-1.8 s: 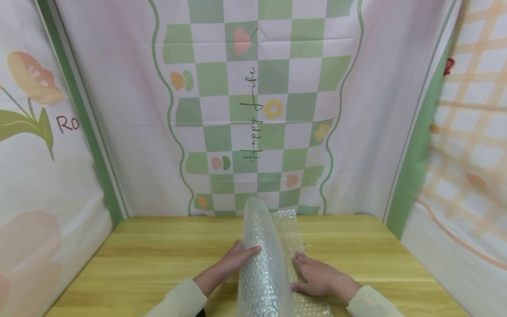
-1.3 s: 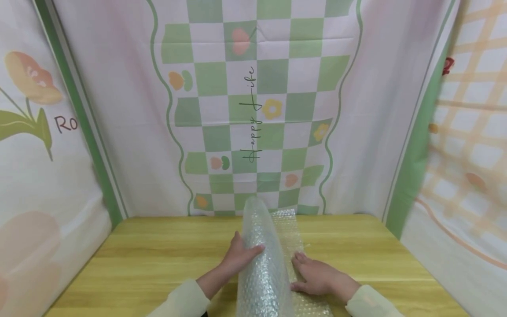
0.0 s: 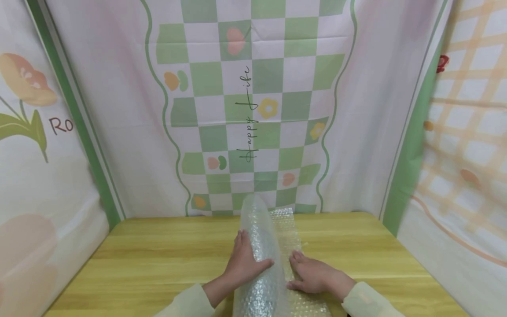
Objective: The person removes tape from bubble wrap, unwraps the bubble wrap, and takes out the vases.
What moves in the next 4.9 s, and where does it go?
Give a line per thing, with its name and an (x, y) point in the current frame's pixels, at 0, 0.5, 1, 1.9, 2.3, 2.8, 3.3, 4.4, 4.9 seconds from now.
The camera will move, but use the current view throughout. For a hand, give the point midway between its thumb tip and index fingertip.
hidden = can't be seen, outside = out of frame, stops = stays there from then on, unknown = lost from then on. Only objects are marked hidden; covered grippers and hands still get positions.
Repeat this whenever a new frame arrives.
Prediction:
left hand: (269, 245) (261, 243) (254, 241) (252, 240) (257, 238) (264, 241) (264, 245) (256, 245) (258, 245)

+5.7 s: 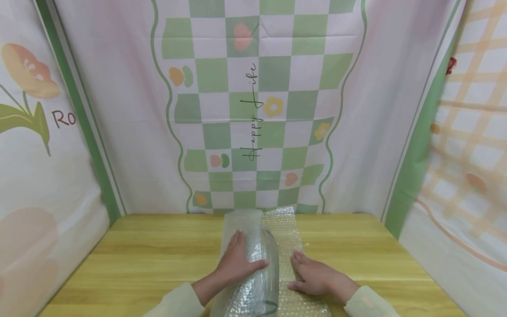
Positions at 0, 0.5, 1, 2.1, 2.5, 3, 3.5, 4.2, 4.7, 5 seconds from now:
clear bubble wrap sheet: (261, 264) (261, 264) (258, 265) (254, 264) (252, 264) (251, 264) (249, 265) (246, 265) (242, 265) (240, 265)
left hand: (265, 245) (259, 243) (245, 241) (224, 249) (220, 252) unknown

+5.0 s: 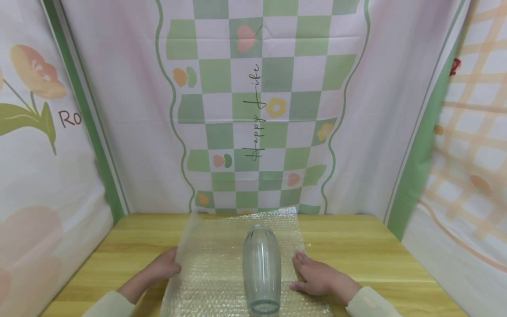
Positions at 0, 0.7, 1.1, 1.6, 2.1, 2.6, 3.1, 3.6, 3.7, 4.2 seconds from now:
left hand: (193, 261) (187, 264) (186, 266) (184, 265) (182, 262) (188, 264) (194, 268) (195, 272) stops

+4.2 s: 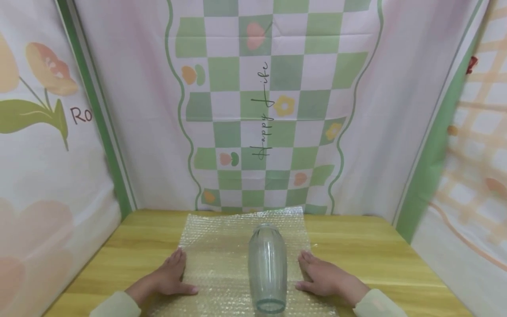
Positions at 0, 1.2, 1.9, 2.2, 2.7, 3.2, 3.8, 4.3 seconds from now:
right hand: (308, 271) (309, 258) (297, 242) (292, 238) (281, 240) (279, 240) (273, 245) (274, 244)

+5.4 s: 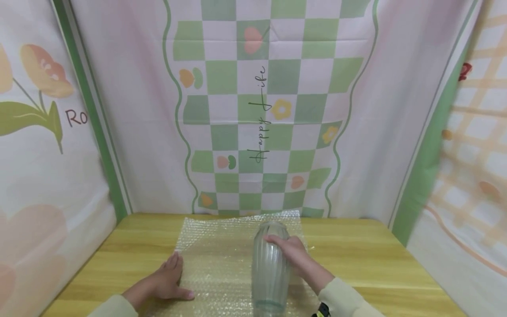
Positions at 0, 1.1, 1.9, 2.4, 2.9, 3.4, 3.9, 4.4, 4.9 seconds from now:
clear glass vase: (270, 268) (296, 235) (321, 226) (341, 224) (365, 228) (382, 233) (395, 237) (404, 240) (406, 242)
right hand: (281, 241) (314, 211) (337, 212) (356, 210) (380, 211) (398, 218) (409, 221) (419, 224) (419, 224)

